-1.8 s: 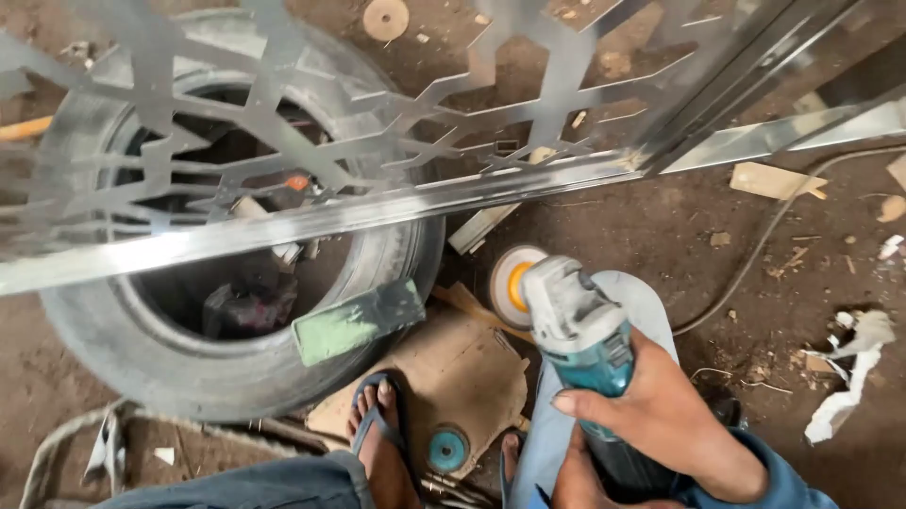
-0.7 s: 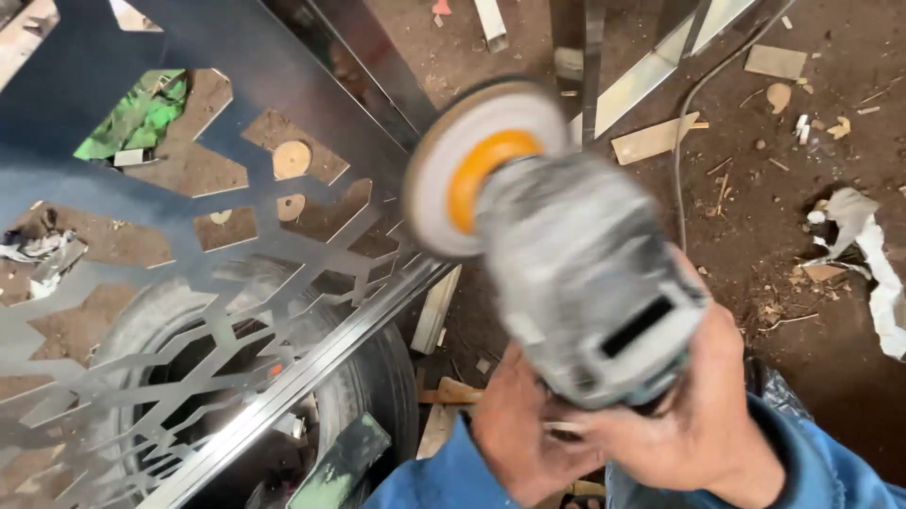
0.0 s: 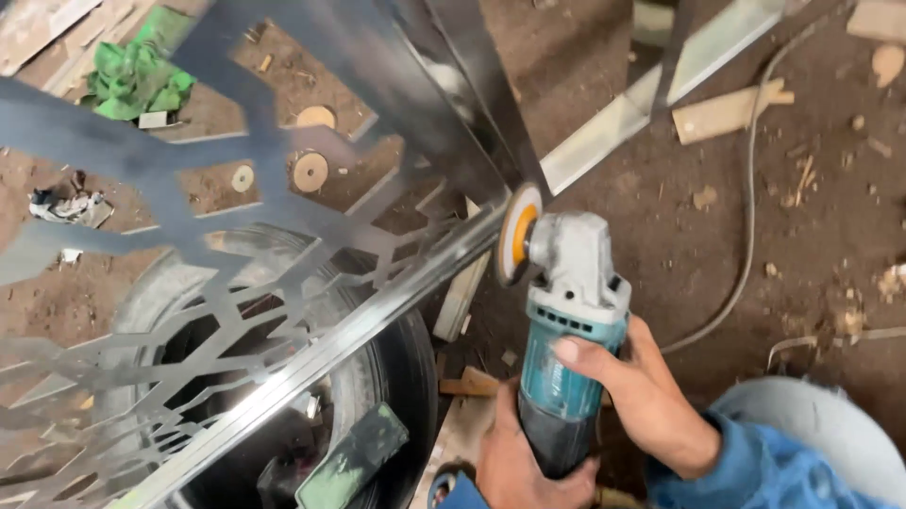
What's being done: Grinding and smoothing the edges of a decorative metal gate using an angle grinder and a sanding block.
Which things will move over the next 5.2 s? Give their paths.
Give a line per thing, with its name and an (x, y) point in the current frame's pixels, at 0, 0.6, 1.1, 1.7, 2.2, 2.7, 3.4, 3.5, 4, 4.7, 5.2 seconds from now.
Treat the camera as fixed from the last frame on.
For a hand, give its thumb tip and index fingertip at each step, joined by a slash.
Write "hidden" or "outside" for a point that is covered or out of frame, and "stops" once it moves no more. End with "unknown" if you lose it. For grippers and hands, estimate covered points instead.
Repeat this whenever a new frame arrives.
teal angle grinder: (572, 331) (577, 335) (563, 315) (561, 309) stops
left hand: (591, 455)/(526, 383) (578, 416)/(532, 373) (592, 446)/(515, 366) (590, 436)/(512, 357) (586, 435)/(511, 358) (588, 436)/(517, 357) (587, 440)/(514, 355) (588, 441)/(517, 355) (586, 443)/(517, 356) (582, 441)/(513, 356) (579, 439)/(515, 358)
right hand: (562, 348)/(568, 318) (569, 342)/(577, 321) (562, 324)/(570, 307) (556, 312)/(553, 302) (550, 311)/(539, 312) (551, 312)/(550, 300) (549, 323)/(536, 309) (551, 324)/(545, 309) (553, 323)/(548, 304) stops

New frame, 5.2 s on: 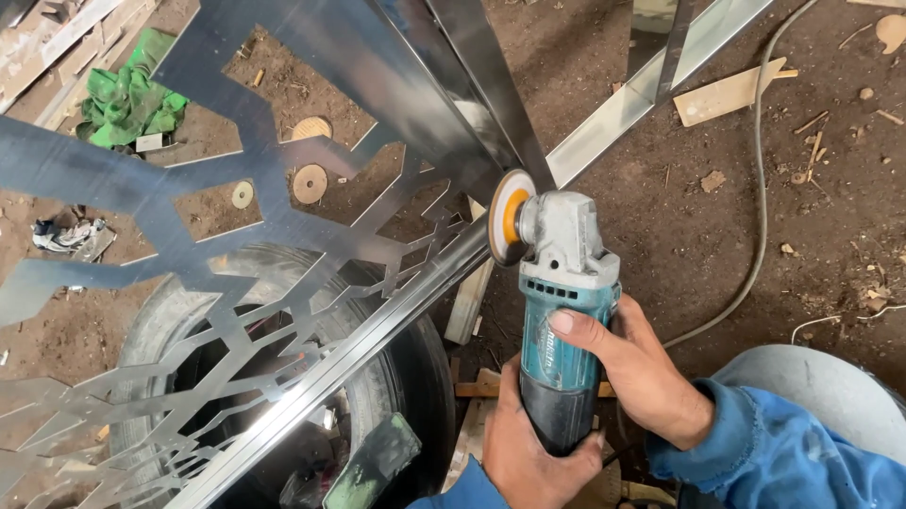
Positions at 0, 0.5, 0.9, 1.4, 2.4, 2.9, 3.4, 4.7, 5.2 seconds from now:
teal angle grinder: (565, 301) (554, 303) (549, 304) (549, 306) (555, 304) (548, 306) (543, 305) (548, 305) (552, 306)
left hand: (599, 431)/(527, 353) (579, 424)/(513, 350) (576, 422)/(509, 349) (572, 426)/(515, 352) (572, 430)/(511, 349) (568, 425)/(515, 353) (565, 423)/(508, 348) (568, 423)/(510, 349) (572, 427)/(518, 354)
right hand: (561, 315)/(559, 294) (549, 320)/(554, 289) (547, 319)/(552, 285) (547, 323)/(552, 292) (549, 320)/(544, 301) (542, 326)/(548, 297) (536, 327)/(538, 293) (542, 326)/(545, 295) (548, 324)/(549, 297)

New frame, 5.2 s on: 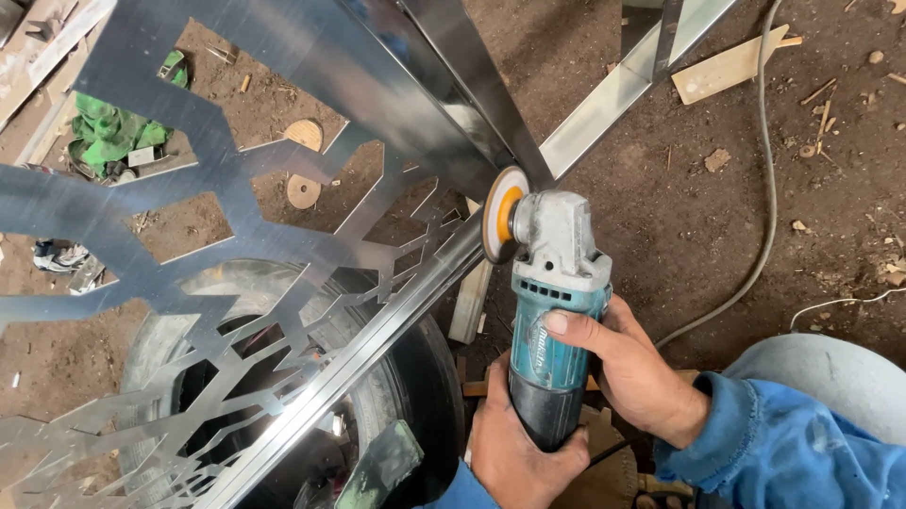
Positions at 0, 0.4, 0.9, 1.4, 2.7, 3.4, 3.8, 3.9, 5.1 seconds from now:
right hand: (553, 321)/(553, 293) (554, 320)/(552, 294) (554, 318)/(543, 295) (557, 318)/(548, 291) (547, 325)/(548, 291) (554, 319)/(548, 293) (543, 326)/(539, 295) (541, 326)/(533, 296) (551, 322)/(525, 299)

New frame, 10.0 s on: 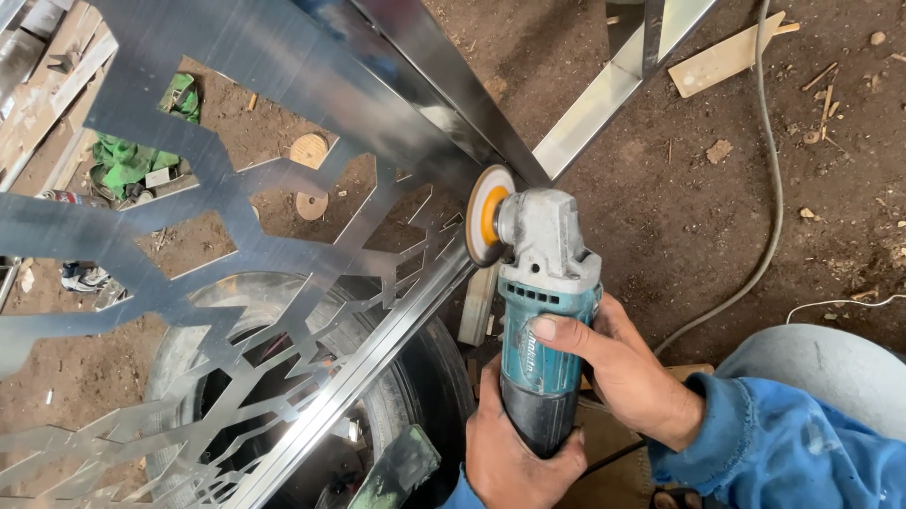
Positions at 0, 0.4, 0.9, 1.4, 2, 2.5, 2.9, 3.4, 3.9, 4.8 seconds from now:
teal angle grinder: (546, 303) (553, 300) (555, 298) (566, 299) (567, 294) (569, 290) (574, 291) (576, 293) (579, 293) (597, 288)
left hand: (578, 430)/(510, 354) (581, 428)/(514, 354) (581, 422)/(513, 348) (589, 425)/(524, 352) (594, 422)/(522, 347) (613, 432)/(521, 346) (636, 447)/(522, 353) (647, 453)/(523, 349) (655, 458)/(531, 346) (712, 449)/(559, 341)
right hand: (539, 323)/(531, 297) (544, 317)/(529, 300) (544, 315)/(521, 298) (557, 316)/(532, 302) (556, 311)/(531, 295) (561, 311)/(529, 297) (573, 302)/(534, 302) (580, 294)/(541, 307) (584, 293)/(548, 305) (601, 274)/(564, 312)

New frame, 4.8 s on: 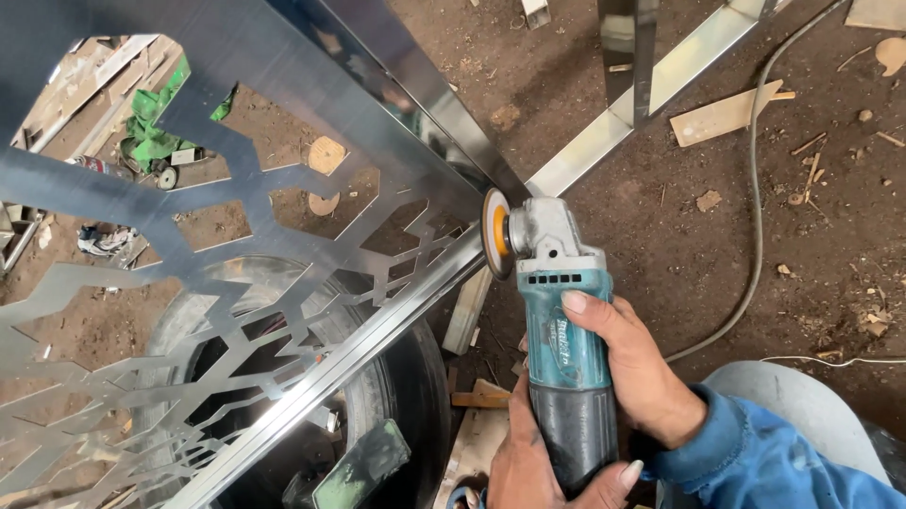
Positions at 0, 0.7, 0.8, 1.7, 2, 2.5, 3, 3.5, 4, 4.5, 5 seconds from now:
teal angle grinder: (563, 311) (551, 314) (551, 316) (539, 332) (530, 333) (526, 322) stops
left hand: (638, 463)/(527, 356) (603, 461)/(507, 364) (597, 462)/(506, 368) (573, 467)/(491, 378) (546, 454)/(481, 375) (534, 437)/(480, 362) (542, 441)/(484, 363) (538, 440)/(476, 359) (536, 441)/(483, 363) (529, 436)/(478, 362) (535, 442)/(478, 363)
right hand: (568, 299)/(533, 329) (557, 307)/(526, 326) (555, 307)/(525, 326) (535, 332)/(520, 328) (521, 346)/(515, 317) (516, 331)/(508, 309) (521, 330)/(502, 310) (518, 330)/(501, 309) (520, 331)/(516, 310) (514, 331)/(506, 312) (515, 333)/(497, 311)

